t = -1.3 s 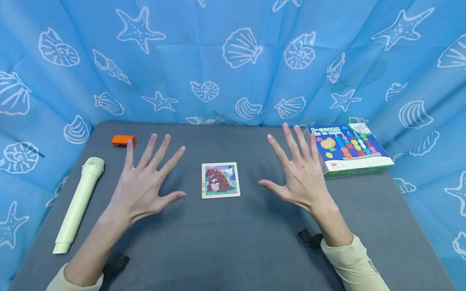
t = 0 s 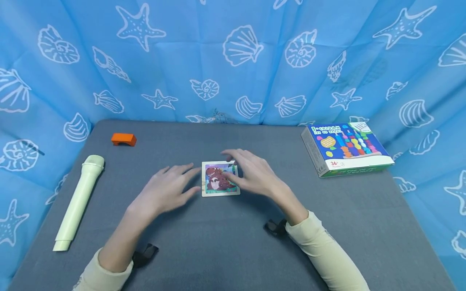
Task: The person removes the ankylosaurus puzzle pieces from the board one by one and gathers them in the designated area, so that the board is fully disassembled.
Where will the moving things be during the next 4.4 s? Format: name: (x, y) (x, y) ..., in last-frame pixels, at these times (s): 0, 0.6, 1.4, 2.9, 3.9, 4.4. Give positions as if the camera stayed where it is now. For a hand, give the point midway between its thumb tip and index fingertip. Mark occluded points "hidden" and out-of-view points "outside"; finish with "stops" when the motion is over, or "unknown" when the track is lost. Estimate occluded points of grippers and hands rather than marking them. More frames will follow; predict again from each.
lilac and red corner puzzle piece: (210, 170) (209, 169) (209, 169) (238, 157) (244, 157) hidden
left hand: (204, 180) (215, 190) (215, 190) (214, 189) (214, 189) (218, 190)
right hand: (227, 164) (214, 168) (214, 170) (243, 155) (251, 153) (235, 158)

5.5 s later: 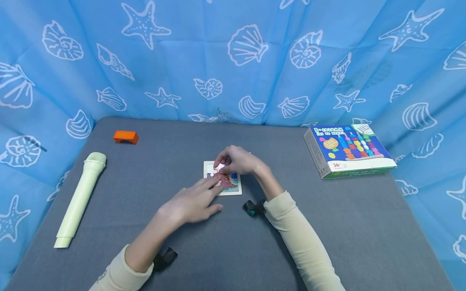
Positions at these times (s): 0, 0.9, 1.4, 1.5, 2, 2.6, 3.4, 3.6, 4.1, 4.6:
lilac edge puzzle piece with brown spikes: (220, 167) (226, 163) (250, 156) (253, 155) (262, 155) stops
right hand: (222, 171) (230, 162) (254, 154) (258, 153) (267, 152) (269, 153) (262, 152) (251, 155) (234, 167) (234, 172)

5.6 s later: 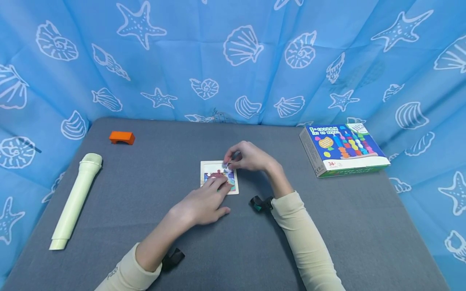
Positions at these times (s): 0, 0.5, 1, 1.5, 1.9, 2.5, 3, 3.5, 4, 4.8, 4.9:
lilac and green corner puzzle piece: (227, 168) (227, 167) (244, 158) (269, 150) (276, 154) stops
left hand: (237, 197) (237, 197) (236, 197) (236, 198) (236, 198) (235, 197) (233, 200) (227, 203) stops
right hand: (232, 166) (231, 168) (249, 156) (275, 148) (280, 153) (283, 152) (269, 149) (232, 163) (213, 175) stops

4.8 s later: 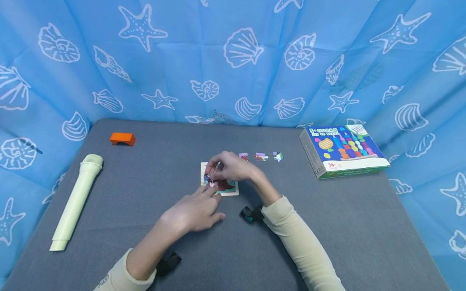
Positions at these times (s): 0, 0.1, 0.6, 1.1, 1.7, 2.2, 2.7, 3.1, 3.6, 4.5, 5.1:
blue and brown edge puzzle piece: (209, 178) (209, 178) (218, 174) (244, 164) (246, 172) stops
reddish-brown center puzzle piece: (219, 178) (219, 178) (219, 178) (219, 178) (219, 178) (219, 178) (219, 178) (219, 178) (219, 176) (248, 165) (263, 170)
right hand: (213, 177) (214, 178) (223, 170) (250, 162) (251, 169) (246, 165) (228, 171) (225, 176) (223, 175) (255, 160) (268, 166)

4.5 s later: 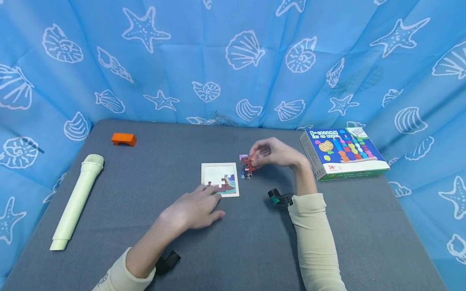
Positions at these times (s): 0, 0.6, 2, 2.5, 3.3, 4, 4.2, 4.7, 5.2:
reddish-brown center puzzle piece: (249, 166) (263, 172) hidden hidden hidden (263, 174) stops
blue and purple edge puzzle piece: (230, 179) (230, 179) (230, 179) (229, 179) (228, 179) (235, 173) (245, 168) (271, 163) (280, 172)
right hand: (256, 162) (269, 168) (239, 174) (233, 179) (234, 177) (241, 169) (251, 164) (278, 159) (284, 168)

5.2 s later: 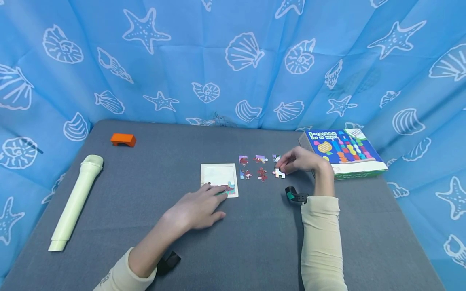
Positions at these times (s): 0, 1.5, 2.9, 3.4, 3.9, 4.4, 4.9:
teal and brown corner puzzle piece: hidden (209, 188) (216, 185) (239, 174) (247, 181) (247, 191) (247, 193)
left hand: (231, 205) (232, 212) stops
right hand: (284, 169) (231, 173) (223, 178) (245, 169) (253, 175) (253, 184) (247, 181)

